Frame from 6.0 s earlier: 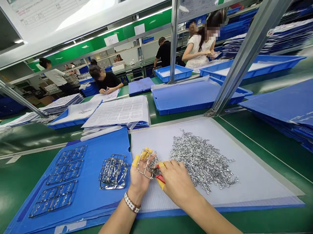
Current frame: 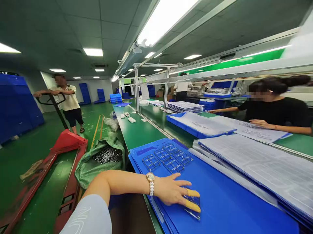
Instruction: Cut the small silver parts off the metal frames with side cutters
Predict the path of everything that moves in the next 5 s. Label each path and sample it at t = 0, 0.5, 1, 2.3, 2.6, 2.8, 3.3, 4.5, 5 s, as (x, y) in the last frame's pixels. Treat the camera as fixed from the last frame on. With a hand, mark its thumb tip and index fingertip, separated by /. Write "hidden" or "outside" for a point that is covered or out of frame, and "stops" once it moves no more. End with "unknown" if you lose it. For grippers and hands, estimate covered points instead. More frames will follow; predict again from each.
silver metal grid frame: (192, 203) (198, 211) outside outside outside outside outside outside outside
left hand: (177, 199)/(198, 210) (204, 233)/(221, 220) outside outside outside unknown

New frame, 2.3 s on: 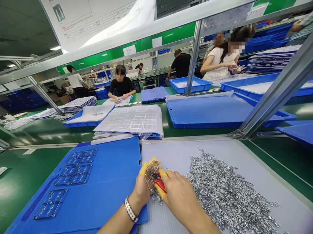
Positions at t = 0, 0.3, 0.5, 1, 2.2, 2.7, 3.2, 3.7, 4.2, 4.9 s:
red-handled side cutters: (158, 181) (172, 179) (169, 179) (172, 181) (167, 182) (163, 189) (165, 189) (169, 185) (162, 199) (161, 185)
silver metal grid frame: (153, 174) (157, 178) (157, 180) (157, 178) (153, 174) (152, 174) (151, 173) (164, 168) (153, 176) (154, 178)
left hand: (147, 162)/(157, 160) (151, 164)/(163, 164) (152, 165)/(164, 165) (150, 164)/(162, 163) (144, 163)/(155, 160) (143, 162)/(155, 159) (143, 162)/(153, 159) (150, 167)/(151, 155) (146, 160)/(156, 157) (149, 164)/(160, 163)
right hand: (163, 181)/(160, 170) (173, 181)/(171, 170) (172, 180)/(171, 171) (174, 182)/(173, 173) (170, 183)/(170, 178) (165, 189)/(164, 181) (167, 188)/(165, 180) (168, 186)/(162, 177) (161, 198)/(156, 183) (164, 185)/(163, 177)

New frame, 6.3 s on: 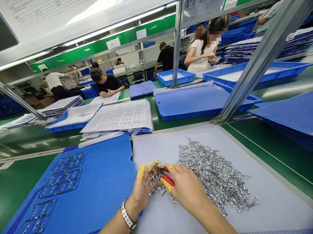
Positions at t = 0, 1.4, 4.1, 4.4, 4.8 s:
red-handled side cutters: (165, 175) (161, 178) hidden (171, 184) (161, 179)
silver metal grid frame: (153, 178) (147, 173) (107, 178) stops
silver metal grid frame: (77, 160) (77, 160) (89, 156) (141, 165) (151, 173)
left hand: (144, 163)/(158, 162) (136, 161)/(148, 156) (80, 150)/(90, 138) (132, 155)/(141, 144) (143, 157)/(155, 154)
right hand: (166, 176)/(166, 169) (166, 179)/(166, 177) unknown

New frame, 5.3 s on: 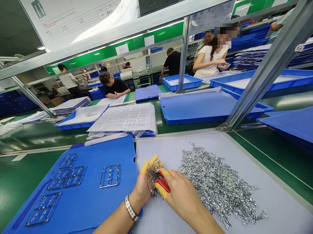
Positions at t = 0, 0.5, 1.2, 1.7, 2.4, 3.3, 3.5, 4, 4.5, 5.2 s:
red-handled side cutters: (161, 181) (169, 177) (168, 177) (168, 181) (164, 187) (171, 166) (175, 165) (151, 202) (160, 179) (160, 179)
silver metal grid frame: (154, 174) (155, 175) (155, 176) (153, 174) (150, 171) (162, 173) (163, 166) (154, 171) (152, 174) (152, 174)
left hand: (148, 160)/(157, 157) (148, 161)/(161, 160) (147, 161)/(161, 161) (143, 159)/(157, 158) (140, 158)/(153, 156) (165, 183)/(163, 161) (172, 194)/(161, 160) (144, 156)/(155, 154) (145, 159)/(157, 156) (146, 160)/(156, 157)
right hand: (162, 181)/(159, 172) (171, 177)/(169, 168) (171, 178)/(170, 169) (170, 182)/(170, 175) (165, 186)/(164, 176) (165, 166)/(164, 167) (166, 166)/(166, 162) (155, 201)/(145, 185) (160, 181)/(159, 174) (161, 180)/(160, 174)

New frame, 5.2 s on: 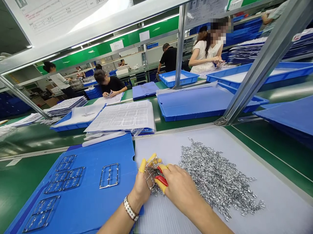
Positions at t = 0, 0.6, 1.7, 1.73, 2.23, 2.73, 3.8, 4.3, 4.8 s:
red-handled side cutters: (160, 177) (168, 174) (169, 180) (169, 180) (164, 182) (159, 184) hidden hidden (175, 183)
silver metal grid frame: (152, 172) (154, 174) (153, 173) (153, 174) (149, 170) (149, 170) (111, 171) (108, 176) (108, 176)
silver metal grid frame: (73, 177) (73, 177) (73, 177) (73, 177) (73, 177) (73, 177) (73, 177) (76, 179) (93, 164)
left hand: (145, 158)/(155, 154) (146, 159)/(161, 159) (143, 158)/(158, 157) (143, 158)/(158, 157) (139, 156)/(152, 154) (140, 157)/(151, 154) (122, 178)/(119, 158) (77, 189)/(82, 167) (75, 159)/(97, 144)
right hand: (161, 177)/(160, 171) (169, 175)/(170, 169) (169, 180)/(171, 176) (169, 180)/(171, 176) (167, 182)/(166, 176) (162, 184)/(160, 175) unknown

